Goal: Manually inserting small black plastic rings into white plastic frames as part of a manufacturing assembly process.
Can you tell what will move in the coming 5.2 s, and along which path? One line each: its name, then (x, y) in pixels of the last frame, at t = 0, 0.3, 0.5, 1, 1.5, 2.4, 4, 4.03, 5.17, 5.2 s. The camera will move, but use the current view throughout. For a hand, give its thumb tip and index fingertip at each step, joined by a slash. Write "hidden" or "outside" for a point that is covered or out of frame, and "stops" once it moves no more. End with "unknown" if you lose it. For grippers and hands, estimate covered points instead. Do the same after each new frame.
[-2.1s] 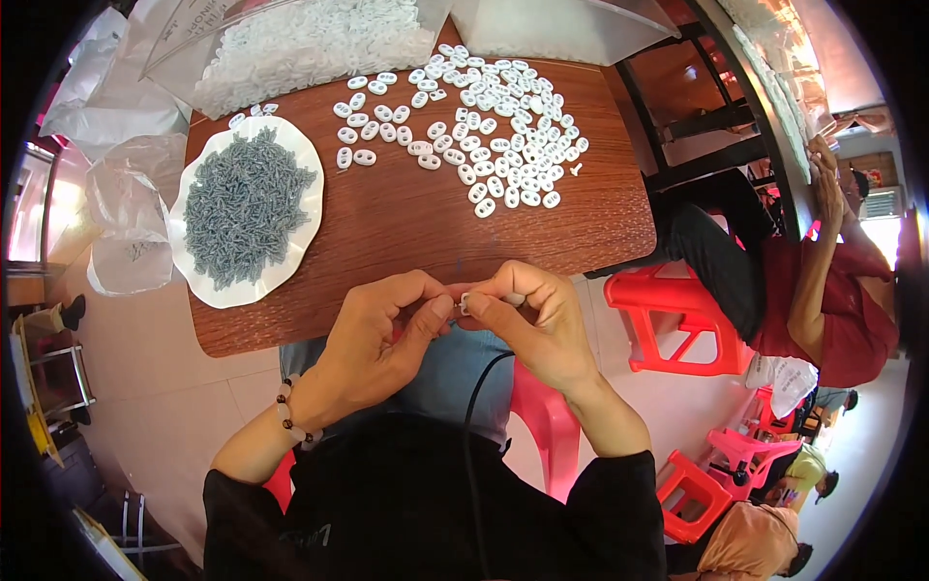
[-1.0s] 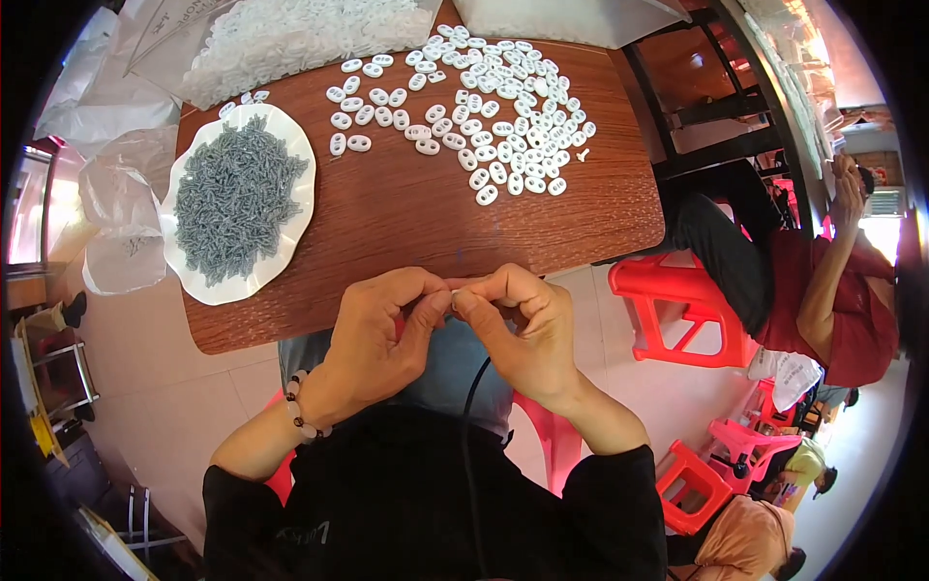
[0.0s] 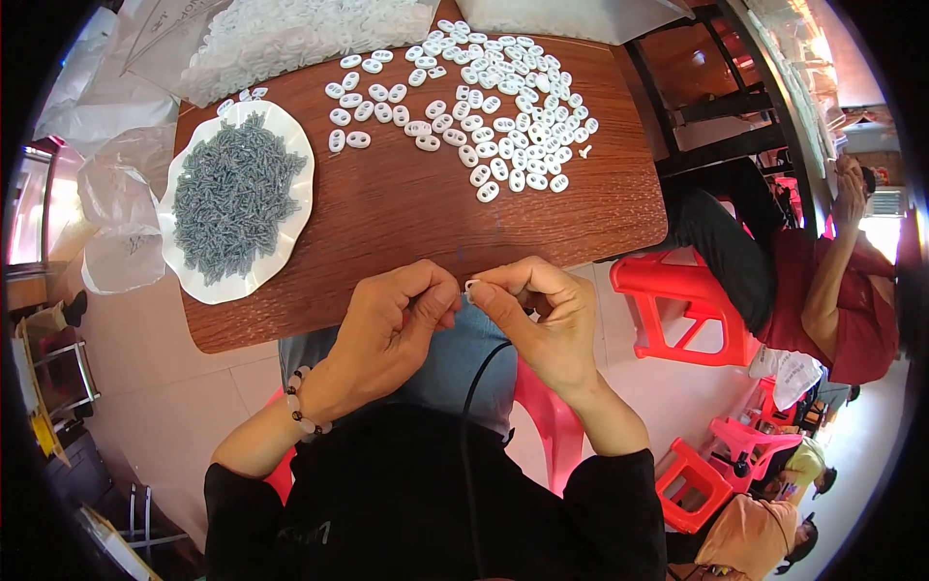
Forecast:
small white plastic frame: (470, 290) (467, 291) (466, 292) (460, 287) (459, 279) hidden hidden hidden (426, 273) (429, 270)
left hand: (448, 288)/(455, 303) (449, 289)/(454, 302) (453, 291)/(451, 302) (446, 285)/(449, 299) (446, 279)/(452, 293) (420, 245)/(442, 261) (377, 265)/(389, 274) (378, 267)/(390, 274) (370, 273)/(385, 266) (373, 272)/(387, 265)
right hand: (480, 291)/(480, 283) (476, 290)/(476, 286) (476, 298)/(477, 291) (469, 288)/(467, 282) (470, 278)/(465, 273) (475, 276)/(468, 241) (439, 325)/(446, 283) (437, 329)/(445, 287) (437, 286)/(437, 256) (441, 281)/(441, 253)

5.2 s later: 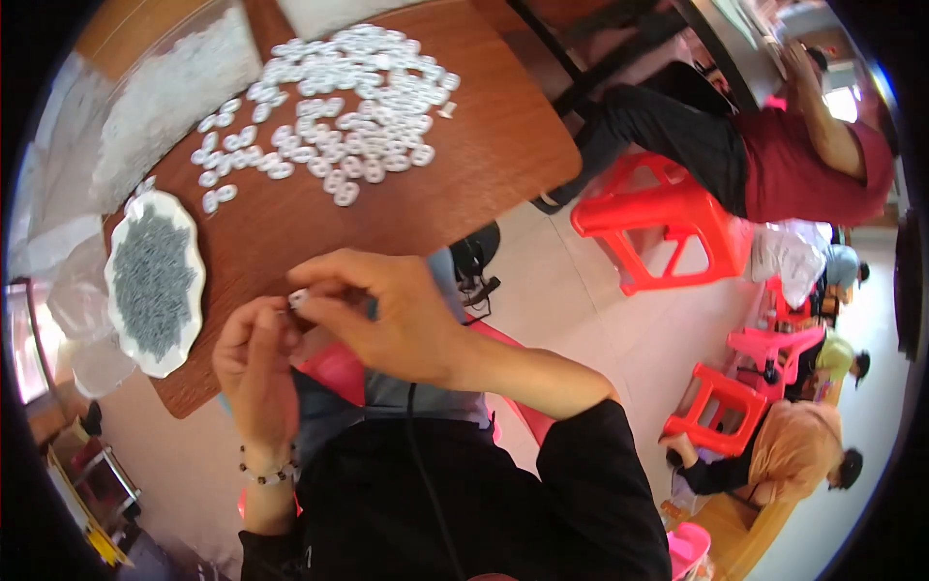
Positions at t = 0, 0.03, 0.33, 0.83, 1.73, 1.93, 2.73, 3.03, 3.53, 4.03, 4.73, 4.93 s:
small white plastic frame: (298, 298) (301, 294) (311, 276) (315, 285) (322, 291) (324, 290) (325, 290) (327, 292) (322, 283) (325, 272) (315, 277) (304, 274)
left hand: (260, 311)/(275, 299) (262, 309)/(277, 298) (276, 286)/(295, 278) (286, 287)/(305, 288) (300, 294)/(318, 290) (305, 298)/(321, 292) (305, 291)/(325, 290) (309, 290)/(324, 287) (302, 278)/(326, 278) (305, 277)/(323, 266) (300, 274)/(317, 280) (292, 278)/(310, 282)
right hand: (311, 306)/(305, 278) (313, 301)/(309, 273) (319, 282)/(319, 280) (321, 292)/(325, 293) (331, 297)/(332, 301) (330, 296)/(333, 302) (330, 293)/(331, 301) (332, 296)/(333, 300) (331, 288)/(329, 290) (334, 274)/(331, 279) (321, 282)/(321, 284) (314, 282)/(311, 282)

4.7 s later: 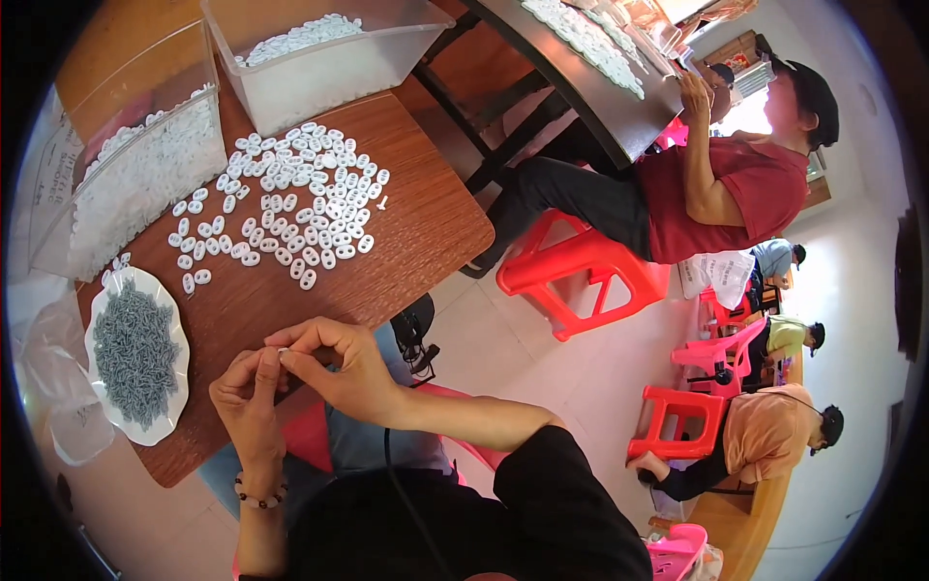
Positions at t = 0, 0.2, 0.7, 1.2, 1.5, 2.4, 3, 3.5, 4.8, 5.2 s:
small white plastic frame: (283, 353) (274, 351) (289, 345) (323, 311) (327, 305) (327, 296) (309, 301) (313, 297) (312, 314) (321, 334)
left hand: (271, 351)/(284, 356) (264, 355)/(278, 358) (269, 356)/(283, 342) (256, 339)/(250, 335) (247, 324)/(239, 321) (189, 305)/(183, 298) (193, 295)/(189, 300) (261, 333)/(259, 339) (247, 356)/(257, 362) (281, 354)/(290, 360)
right hand: (290, 357)/(290, 359) (285, 357)/(282, 357) (298, 345)/(293, 341) (330, 315)/(326, 310) (335, 307)/(330, 304) (334, 294)/(329, 295) (321, 294)/(319, 296) (318, 301)/(321, 303) (319, 315)/(311, 305) (329, 335)/(325, 330)

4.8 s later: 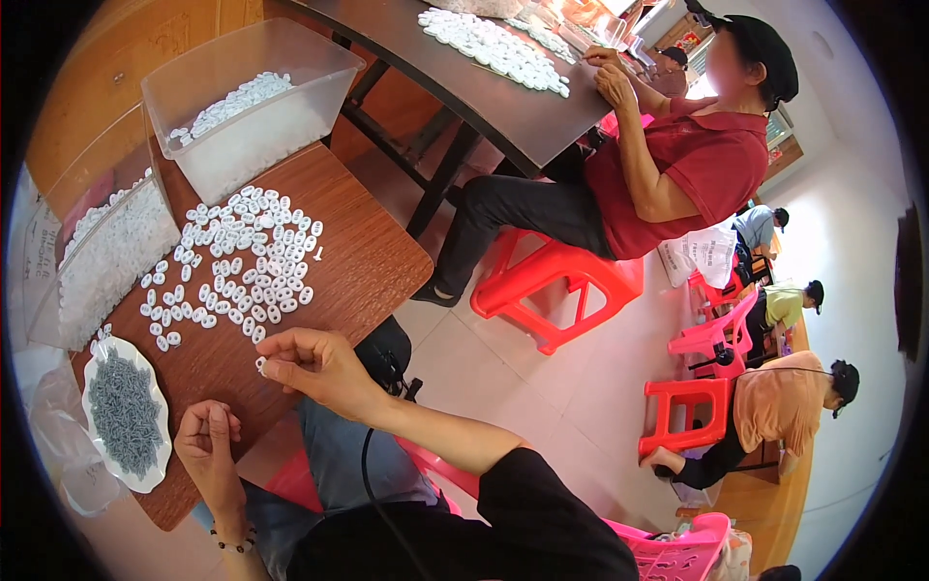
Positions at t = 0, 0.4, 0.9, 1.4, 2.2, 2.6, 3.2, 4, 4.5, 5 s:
small white plastic frame: (263, 365) (274, 382) (266, 402) (268, 402) (269, 407) (269, 406) (263, 412) (265, 403) (259, 398) (253, 402)
left hand: (215, 407)/(226, 412) (243, 403)/(253, 408) (255, 412)/(264, 414) (259, 410)/(268, 412) (259, 412)/(265, 415) (255, 413)/(262, 415) (257, 416)/(260, 417) (256, 409)/(264, 411) (251, 407)/(262, 403) (236, 418)/(242, 413)
right hand: (268, 365)/(262, 357) (280, 382)/(278, 378) (272, 397)/(272, 401) (272, 397)/(274, 400) (273, 403)/(272, 404) (273, 402)/(274, 403) (268, 409)/(270, 409) (270, 400)/(267, 402) (262, 392)/(260, 397) (258, 401)/(257, 398)

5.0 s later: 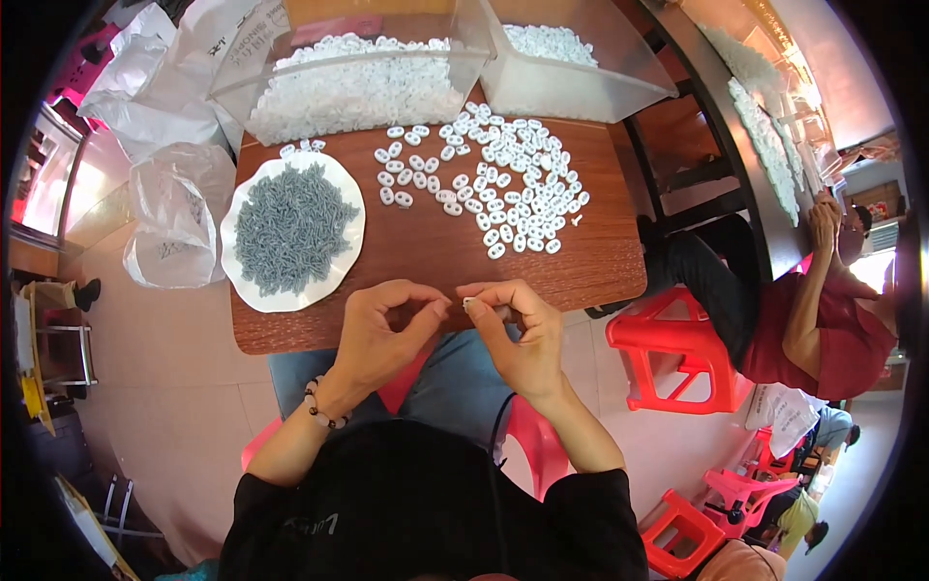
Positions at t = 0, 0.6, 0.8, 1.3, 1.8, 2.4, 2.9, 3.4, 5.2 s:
small white plastic frame: (469, 304) (579, 225) (571, 221) (560, 223) (462, 297) (456, 304) (453, 305) (452, 306) (452, 289)
left hand: (438, 306)/(443, 304) (368, 309)/(378, 308) (347, 292)/(359, 287) (378, 272)/(385, 270) (422, 285)/(430, 281) (430, 295)/(439, 310) (431, 298)/(443, 311) (433, 302)/(443, 308) (423, 288)/(444, 293)
right hand: (476, 306)/(476, 303) (585, 227)/(579, 230) (575, 219)/(571, 223) (565, 221)/(561, 223) (465, 299)/(466, 295) (466, 303)/(463, 309) (462, 307)/(460, 308) (460, 308)/(459, 308) (462, 289)/(459, 291)

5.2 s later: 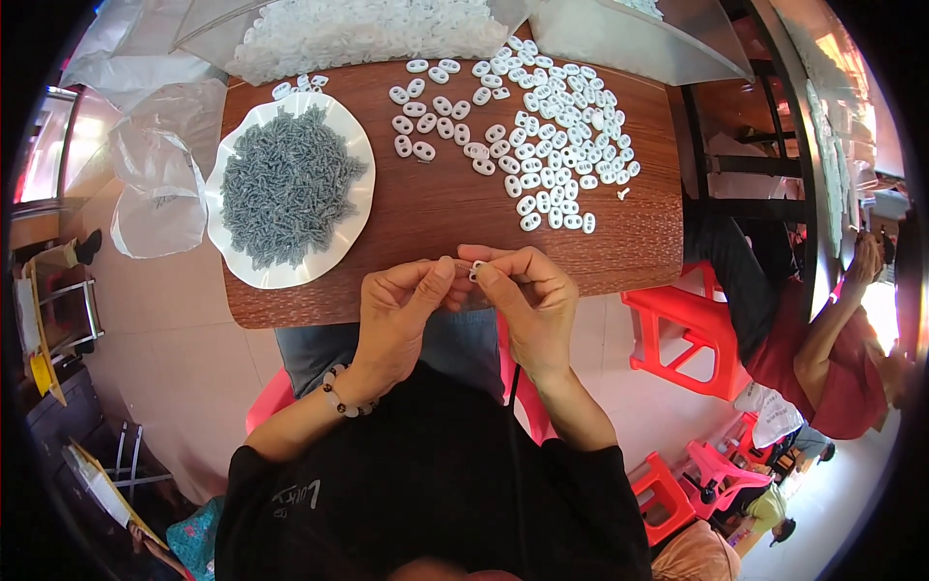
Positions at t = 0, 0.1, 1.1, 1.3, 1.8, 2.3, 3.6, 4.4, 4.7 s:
small white plastic frame: (476, 270) (477, 270) (477, 268) (486, 262) (547, 269) (543, 277) (539, 264) (527, 264) (527, 270)
white oval two-hole cover: (475, 151) (475, 151) (475, 151) (475, 151) (475, 151) (475, 154) (437, 196) (466, 254) (465, 261)
left hand: (442, 267)/(466, 270) (442, 265)/(466, 270) (463, 270)/(471, 268) (452, 254)/(477, 260) (467, 206)/(460, 179) (473, 162)/(472, 147) (422, 219)/(424, 184) (463, 246)/(461, 247) (459, 251)/(464, 257)
right hand: (487, 272)/(485, 273) (488, 272)/(485, 271) (489, 273)/(487, 270) (499, 265)/(493, 261) (559, 269)/(550, 268) (555, 278)/(549, 278) (551, 263)/(542, 267) (537, 269)/(528, 268) (538, 274)/(529, 270)

